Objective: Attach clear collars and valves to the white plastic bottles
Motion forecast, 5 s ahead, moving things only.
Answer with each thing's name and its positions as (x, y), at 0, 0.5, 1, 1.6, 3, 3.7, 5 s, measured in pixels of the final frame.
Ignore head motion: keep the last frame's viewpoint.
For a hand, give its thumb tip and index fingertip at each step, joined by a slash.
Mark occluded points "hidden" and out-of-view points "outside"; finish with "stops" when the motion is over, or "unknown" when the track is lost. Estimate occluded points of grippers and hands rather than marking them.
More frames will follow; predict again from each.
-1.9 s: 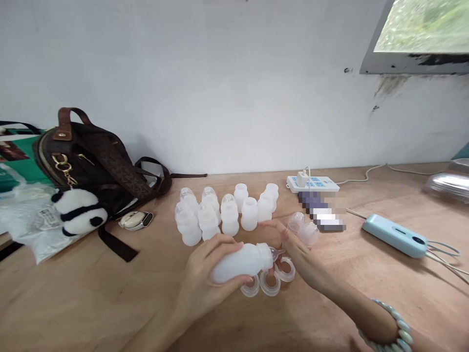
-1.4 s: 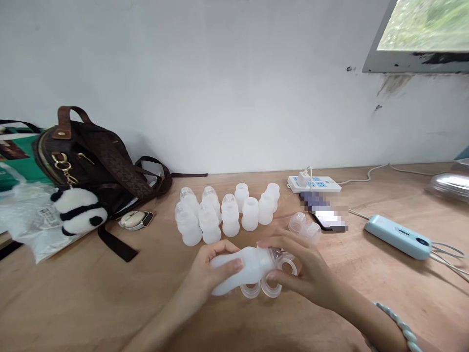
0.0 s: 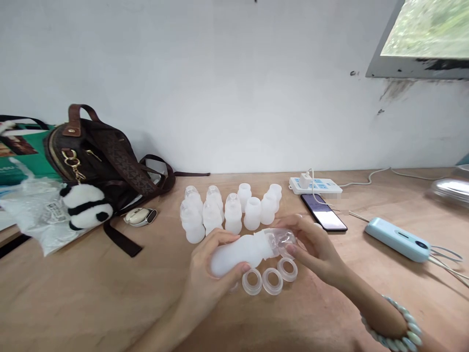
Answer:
white plastic bottle: (237, 254) (242, 267) (240, 268) (250, 240) (230, 220) (233, 215) (233, 215)
clear collar with valve: (265, 243) (272, 261) (271, 260) (260, 229) (234, 206) (232, 203) (232, 203)
clear dome cap: (281, 242) (287, 260) (284, 262) (264, 223) (234, 200) (232, 196) (232, 196)
clear collar ring: (252, 282) (252, 282) (252, 282) (252, 282) (252, 282) (252, 282) (263, 236)
clear nipple valve: hidden hidden hidden (232, 265) (232, 265) (232, 265) (259, 253)
left hand: (246, 258)/(240, 244) (259, 275)/(251, 257) (258, 275)/(250, 255) (215, 252)/(213, 233) (209, 248)/(224, 232) (217, 265)/(229, 251) (262, 250)/(266, 240)
right hand: (286, 243)/(276, 231) (269, 291)/(261, 244) (264, 272)/(265, 251) (254, 243)/(263, 237) (231, 233)/(242, 239) (246, 231)/(248, 242) (265, 245)/(260, 233)

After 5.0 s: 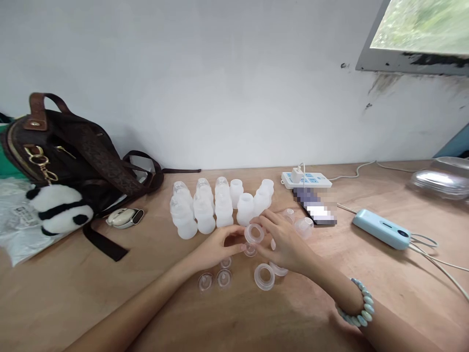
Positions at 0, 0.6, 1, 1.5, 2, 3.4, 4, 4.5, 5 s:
white plastic bottle: (237, 192) (237, 192) (237, 192) (237, 192) (237, 192) (244, 237) (221, 244) (213, 260) (219, 254)
clear collar ring: (254, 234) (251, 248) (243, 246) (243, 237) (259, 235) (284, 202) (255, 231) (244, 252) (248, 248)
clear nipple valve: (251, 250) (251, 249) (248, 246) (257, 236) (274, 234) (292, 202) (265, 227) (263, 235) (261, 243)
left hand: (254, 247)/(258, 237) (248, 259)/(252, 231) (252, 259)/(256, 241) (254, 252)/(251, 238) (263, 241)/(244, 211) (250, 250)/(251, 215) (226, 243)/(221, 226) (219, 235)/(225, 251) (226, 257)/(224, 244)
right hand: (256, 242)/(251, 230) (254, 244)/(250, 244) (251, 241)/(251, 246) (269, 231)/(274, 241) (258, 244)/(256, 222) (274, 209)/(282, 193) (257, 238)/(253, 219) (258, 251)/(239, 252) (264, 230)/(243, 230)

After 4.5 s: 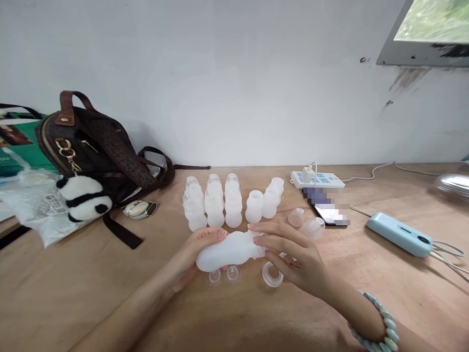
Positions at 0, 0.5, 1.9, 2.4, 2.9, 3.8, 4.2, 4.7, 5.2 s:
white plastic bottle: (224, 252) (230, 247) (224, 240) (220, 243) (221, 243) (234, 249) (252, 218) (250, 190) (247, 196)
clear collar ring: (257, 244) (260, 242) (251, 229) (253, 233) (253, 236) (263, 235) (281, 203) (255, 177) (249, 183)
clear nipple valve: (274, 231) (272, 239) (260, 224) (266, 230) (266, 233) (278, 230) (296, 197) hidden hidden
clear dome cap: (296, 217) (296, 217) (296, 217) (271, 229) (269, 232) (281, 229) (299, 196) (257, 171) (251, 178)
left hand: (230, 229)/(235, 245) (237, 250)/(235, 238) (230, 241)/(228, 230) (226, 243)/(225, 233) (226, 240)/(224, 236) (229, 248)/(230, 235) (222, 249)/(232, 220) (212, 242)/(227, 220) (216, 238)/(231, 224)
right hand: (269, 246)/(251, 245) (276, 226)/(253, 225) (290, 216)/(311, 210) (271, 236)/(260, 222) (260, 246)/(248, 228) (230, 269)/(240, 235) (267, 216)/(274, 199) (254, 186)/(253, 172) (251, 188)/(249, 180)

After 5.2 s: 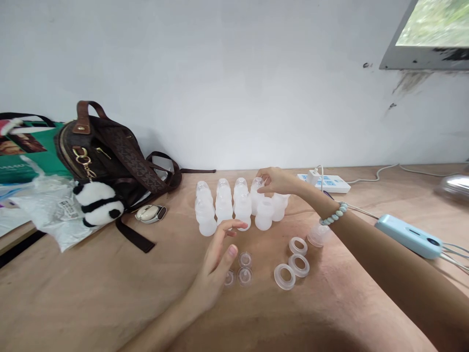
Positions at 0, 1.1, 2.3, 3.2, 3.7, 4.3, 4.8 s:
white plastic bottle: (265, 214) (265, 214) (265, 214) (265, 214) (264, 215) (267, 229) (265, 231)
clear collar ring: (284, 277) (274, 247) (265, 252) (270, 245) (268, 201) (282, 219) (282, 222)
clear nipple valve: (245, 259) (254, 253) (264, 250) (272, 242) (279, 231) (288, 216) (293, 219)
left hand: (233, 242)/(245, 228) (257, 259)/(259, 253) (268, 262)/(267, 255) (263, 254)/(267, 232) (261, 252)/(266, 239) (263, 256)/(255, 234) (253, 242)/(252, 229)
right hand: (259, 191)/(257, 184) (280, 254)/(276, 250) (275, 245)/(267, 252) (270, 248)/(269, 243) (273, 207)/(261, 201) (281, 227)/(280, 214) (282, 233)/(283, 217)

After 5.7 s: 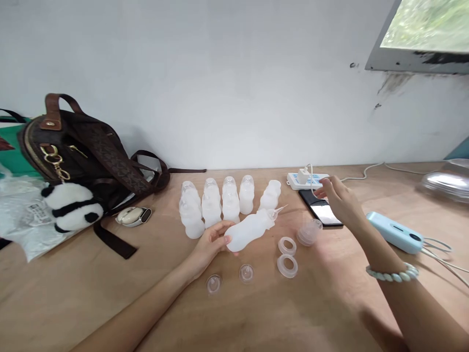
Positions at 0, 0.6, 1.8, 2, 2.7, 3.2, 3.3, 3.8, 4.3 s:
white plastic bottle: (245, 232) (244, 239) (244, 236) (248, 236) (241, 235) (239, 232) (236, 232) (237, 235) (240, 233)
clear collar ring: (267, 218) (268, 232) (265, 228) (272, 228) (265, 227) (262, 224) (260, 223) (261, 227) (266, 225)
clear nipple valve: (275, 213) (277, 230) (275, 225) (281, 225) (274, 225) (273, 222) (271, 220) (271, 222) (275, 222)
clear dome cap: (310, 231) (310, 231) (310, 231) (310, 231) (310, 231) (312, 202) (305, 203) (282, 233) (282, 232)
left hand: (235, 235)/(240, 228) (233, 232)/(242, 236) (236, 231)/(246, 232) (245, 251)/(245, 227) (234, 245)/(236, 225) (232, 243)/(232, 223) (231, 239)/(231, 223) (227, 228)/(244, 232) (233, 233)/(241, 229)
right hand: (320, 179)/(316, 189) (264, 242)/(258, 223) (268, 234)/(261, 220) (270, 225)/(272, 227) (296, 201)/(296, 199) (308, 202)/(312, 206) (304, 203)/(301, 201) (261, 241)/(259, 225) (265, 236)/(259, 221)

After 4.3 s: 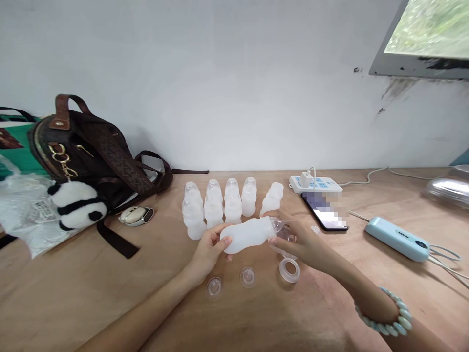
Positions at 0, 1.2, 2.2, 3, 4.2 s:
white plastic bottle: (243, 236) (248, 245) (256, 230) (249, 214) (249, 214)
clear collar ring: (268, 228) (273, 238) (261, 217) (252, 201) (252, 201)
clear nipple valve: (278, 225) (284, 238) hidden hidden hidden
clear dome cap: (285, 235) (287, 238) (263, 210) (253, 194) (253, 194)
clear collar ring: (289, 270) (289, 270) (289, 270) (289, 270) (251, 267)
left hand: (235, 235)/(243, 231) (244, 247)/(248, 237) (240, 243)/(244, 246) (241, 246)/(245, 262) (249, 282)/(255, 258)
right hand: (267, 238)/(261, 223) (267, 248)/(263, 233) (258, 239)/(265, 234) (269, 246)/(271, 242) (254, 264)/(253, 271)

